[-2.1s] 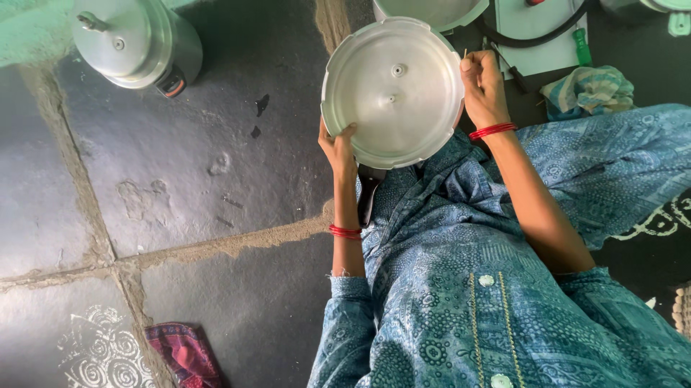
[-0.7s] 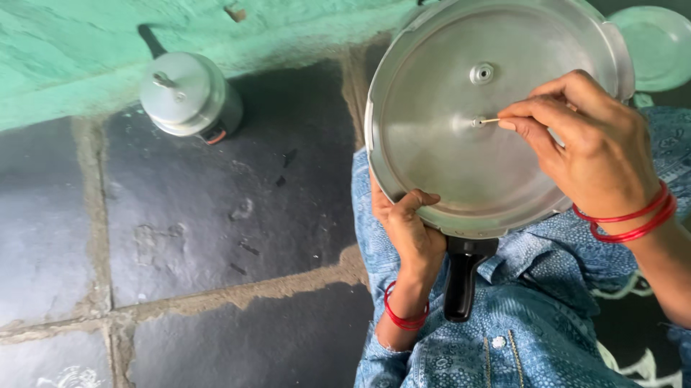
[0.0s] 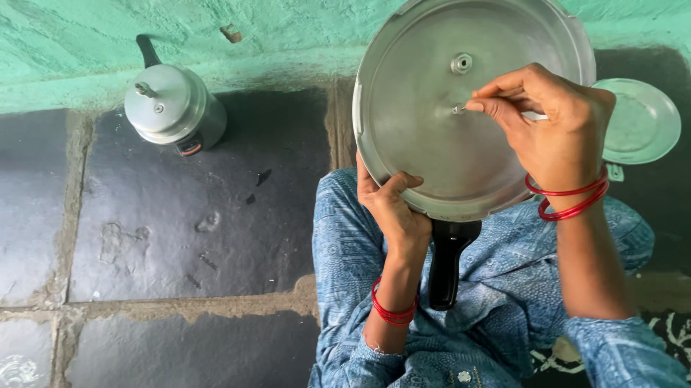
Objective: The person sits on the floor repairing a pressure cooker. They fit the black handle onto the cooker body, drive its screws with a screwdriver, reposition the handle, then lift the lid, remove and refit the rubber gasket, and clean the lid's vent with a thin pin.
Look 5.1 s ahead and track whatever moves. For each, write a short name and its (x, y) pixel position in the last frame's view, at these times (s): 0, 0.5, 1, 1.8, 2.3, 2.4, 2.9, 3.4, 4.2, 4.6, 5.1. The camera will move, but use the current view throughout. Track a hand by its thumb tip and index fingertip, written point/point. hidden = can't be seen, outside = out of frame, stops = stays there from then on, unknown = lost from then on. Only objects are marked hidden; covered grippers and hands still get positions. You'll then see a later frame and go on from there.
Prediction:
aluminium pressure cooker lid with black handle: (471, 106) (444, 119) (428, 131) (437, 130) (425, 125) (421, 123) (421, 119) (422, 120) (424, 119) (430, 120) (434, 120)
thin toothpick-like pin: (463, 108) (448, 123) (424, 135) (427, 135) (452, 114) (438, 126) (435, 123) (440, 118) (441, 118) (438, 120) (459, 120)
left hand: (413, 183)/(382, 133) (400, 178)/(376, 145) (378, 182)/(369, 161) (379, 184)/(372, 166) (369, 178)/(363, 160) (366, 176)/(362, 158) (371, 169)/(365, 152) (373, 166)/(369, 151) (378, 168)/(371, 151) stops
right hand: (476, 91)/(489, 87) (453, 127)/(468, 122) (423, 140)/(441, 138) (424, 140)/(438, 132) (465, 115)/(467, 113) (456, 123)/(461, 122) (444, 126)/(448, 121) (448, 122)/(454, 125) (444, 123)/(449, 120) (440, 126)/(453, 114) (462, 125)/(469, 111)

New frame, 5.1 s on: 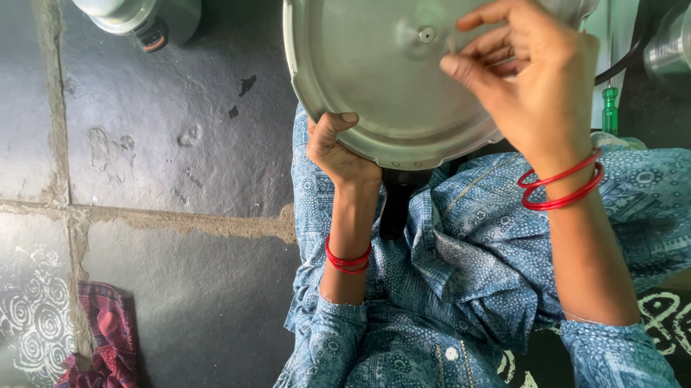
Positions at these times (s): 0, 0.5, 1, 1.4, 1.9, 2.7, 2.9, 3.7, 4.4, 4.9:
aluminium pressure cooker lid with black handle: (432, 38) (446, 44) (448, 46) (453, 45) (458, 47) (458, 51) (456, 51) (446, 49) (441, 48) (439, 44)
thin toothpick-like pin: (451, 46) (471, 26) (478, 30) (478, 32) (468, 33) (450, 64) (448, 66) (461, 92) (447, 62) (441, 57)
left hand: (346, 119)/(339, 85) (346, 123)/(348, 93) (347, 124)/(348, 93) (350, 123)/(353, 93) (359, 120)/(359, 87) (361, 123)/(352, 82) (360, 123)/(353, 85) (351, 123)/(351, 95) (347, 125)/(348, 96) (349, 128)/(339, 87)
right hand: (457, 55)/(470, 28) outside outside outside/(499, 1) (481, 0)/outside (466, 23)/(473, 16) (465, 29)/(471, 21) (481, 87)/(487, 83) (459, 73)/(467, 75) (455, 68)/(462, 70)

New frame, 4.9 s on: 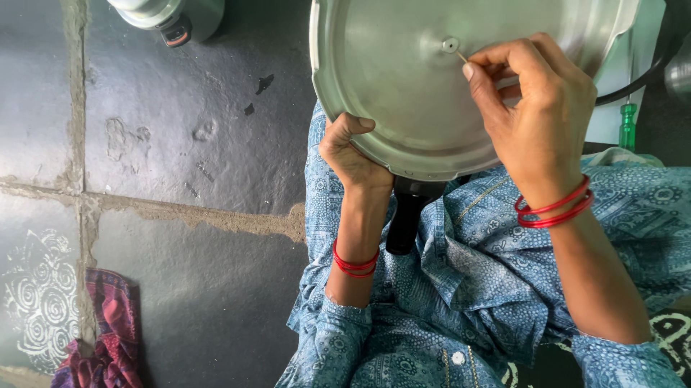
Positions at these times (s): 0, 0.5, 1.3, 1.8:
left hand: (363, 125)/(355, 84) (366, 130)/(356, 94) stops

